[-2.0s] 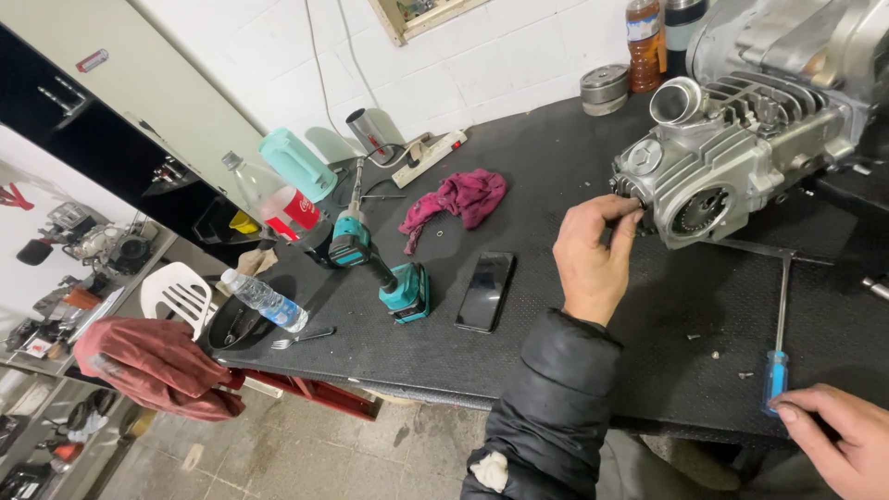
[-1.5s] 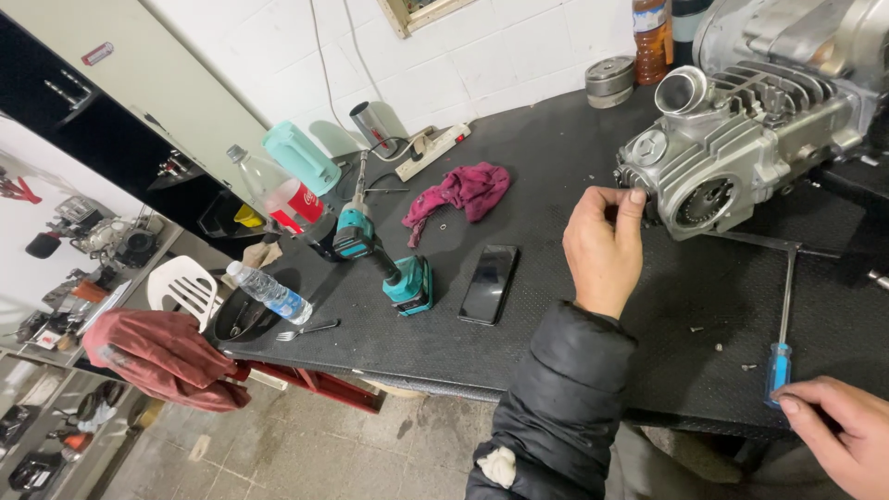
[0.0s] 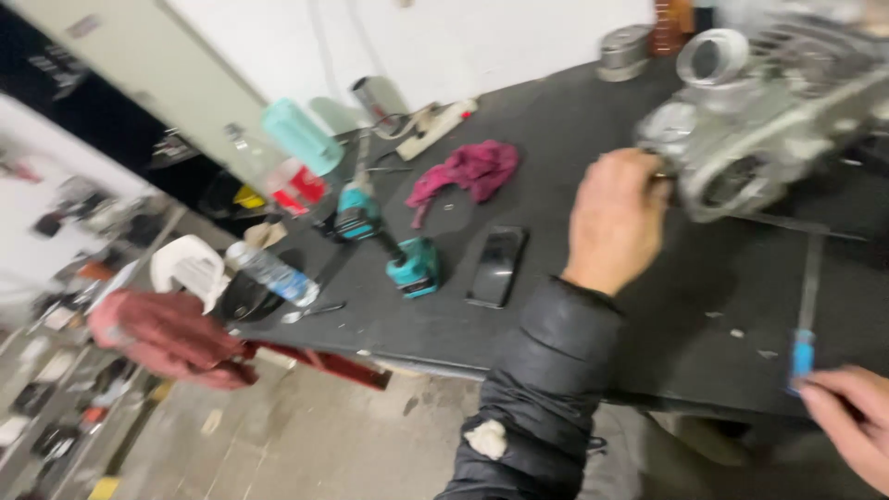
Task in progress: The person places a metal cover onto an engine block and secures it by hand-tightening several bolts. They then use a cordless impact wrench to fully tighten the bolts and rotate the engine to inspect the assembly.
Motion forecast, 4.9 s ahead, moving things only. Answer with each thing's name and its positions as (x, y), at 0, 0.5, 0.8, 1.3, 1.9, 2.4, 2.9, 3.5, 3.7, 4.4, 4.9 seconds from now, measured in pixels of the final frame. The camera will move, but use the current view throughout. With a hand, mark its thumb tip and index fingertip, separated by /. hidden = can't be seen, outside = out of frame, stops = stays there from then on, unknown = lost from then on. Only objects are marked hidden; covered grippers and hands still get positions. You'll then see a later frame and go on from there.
teal cordless impact wrench: (378, 233) (378, 233) (375, 234) (362, 258) (488, 322) (499, 320) (504, 318) (494, 316) (498, 315) (506, 312) (516, 320)
left hand: (667, 187)/(655, 170) (568, 228)/(536, 196) (393, 228)/(352, 235) (366, 243)/(360, 239) (483, 319)/(505, 310) (492, 313)/(512, 299) (489, 308)/(520, 305) (477, 309)/(515, 292) (478, 298)/(510, 287) (497, 298)/(516, 288) (496, 302)/(532, 291)

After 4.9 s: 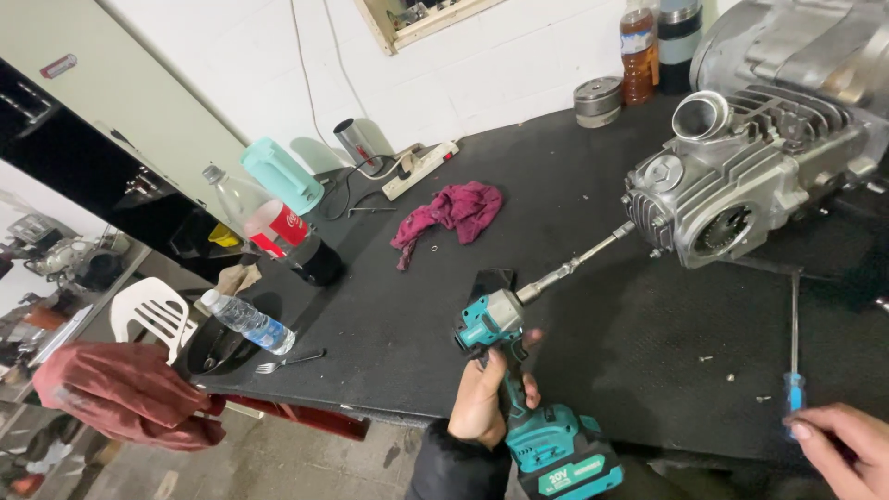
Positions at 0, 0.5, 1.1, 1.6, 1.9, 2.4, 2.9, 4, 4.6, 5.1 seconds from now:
teal cordless impact wrench: (508, 361) (495, 386) (490, 352) (492, 345) (487, 357) (497, 383) (508, 383) (508, 389) (498, 379) (498, 370)
left hand: (489, 344)/(524, 331) (480, 380)/(517, 370) (473, 339)/(505, 329) (474, 332)/(502, 322) (477, 347)/(496, 320) (485, 376)/(508, 351) (498, 372)/(522, 355) (507, 385)/(525, 370) (489, 378)/(512, 351) (494, 370)/(512, 336)
right hand: (794, 424)/(794, 418) (788, 415)/(787, 408) (792, 424)/(789, 417) (785, 421)/(787, 417) (793, 422)/(791, 414) (787, 418)/(784, 411) (779, 418)/(782, 412) (780, 411)/(783, 407) (784, 409)/(788, 407) (783, 418)/(782, 412)

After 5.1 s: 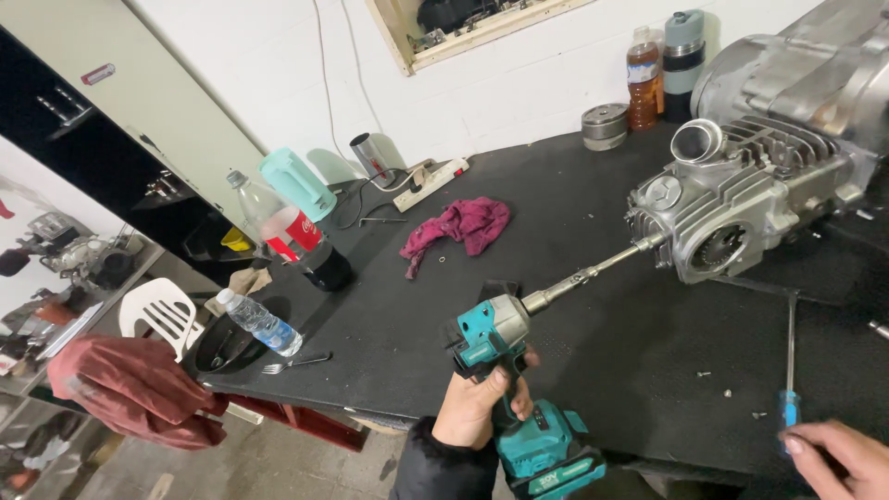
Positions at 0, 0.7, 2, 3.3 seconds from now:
teal cordless impact wrench: (506, 369) (503, 373) (498, 345) (508, 366)
left hand: (502, 368)/(520, 339) (487, 367)/(514, 334) (493, 335)/(514, 313) (488, 351)/(516, 331)

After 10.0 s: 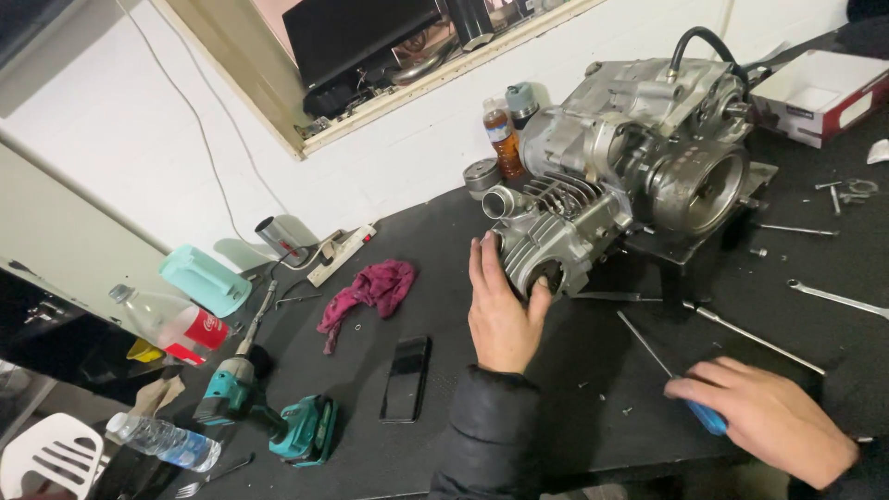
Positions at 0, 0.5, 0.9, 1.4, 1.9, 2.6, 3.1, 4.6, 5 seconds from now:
blue-handled screwdriver: (675, 378) (653, 366) stops
round metal engine flywheel: (700, 187) (690, 188) (693, 176) (685, 190) (691, 185) (687, 179) (678, 193) stops
right hand: (718, 418)/(670, 386) (689, 241)/(680, 165) (681, 209)/(739, 133) (673, 238)/(697, 150) (661, 231)/(700, 143) (658, 220)/(716, 132) (678, 240)/(656, 194) (661, 236)/(658, 181) (663, 227)/(692, 162)

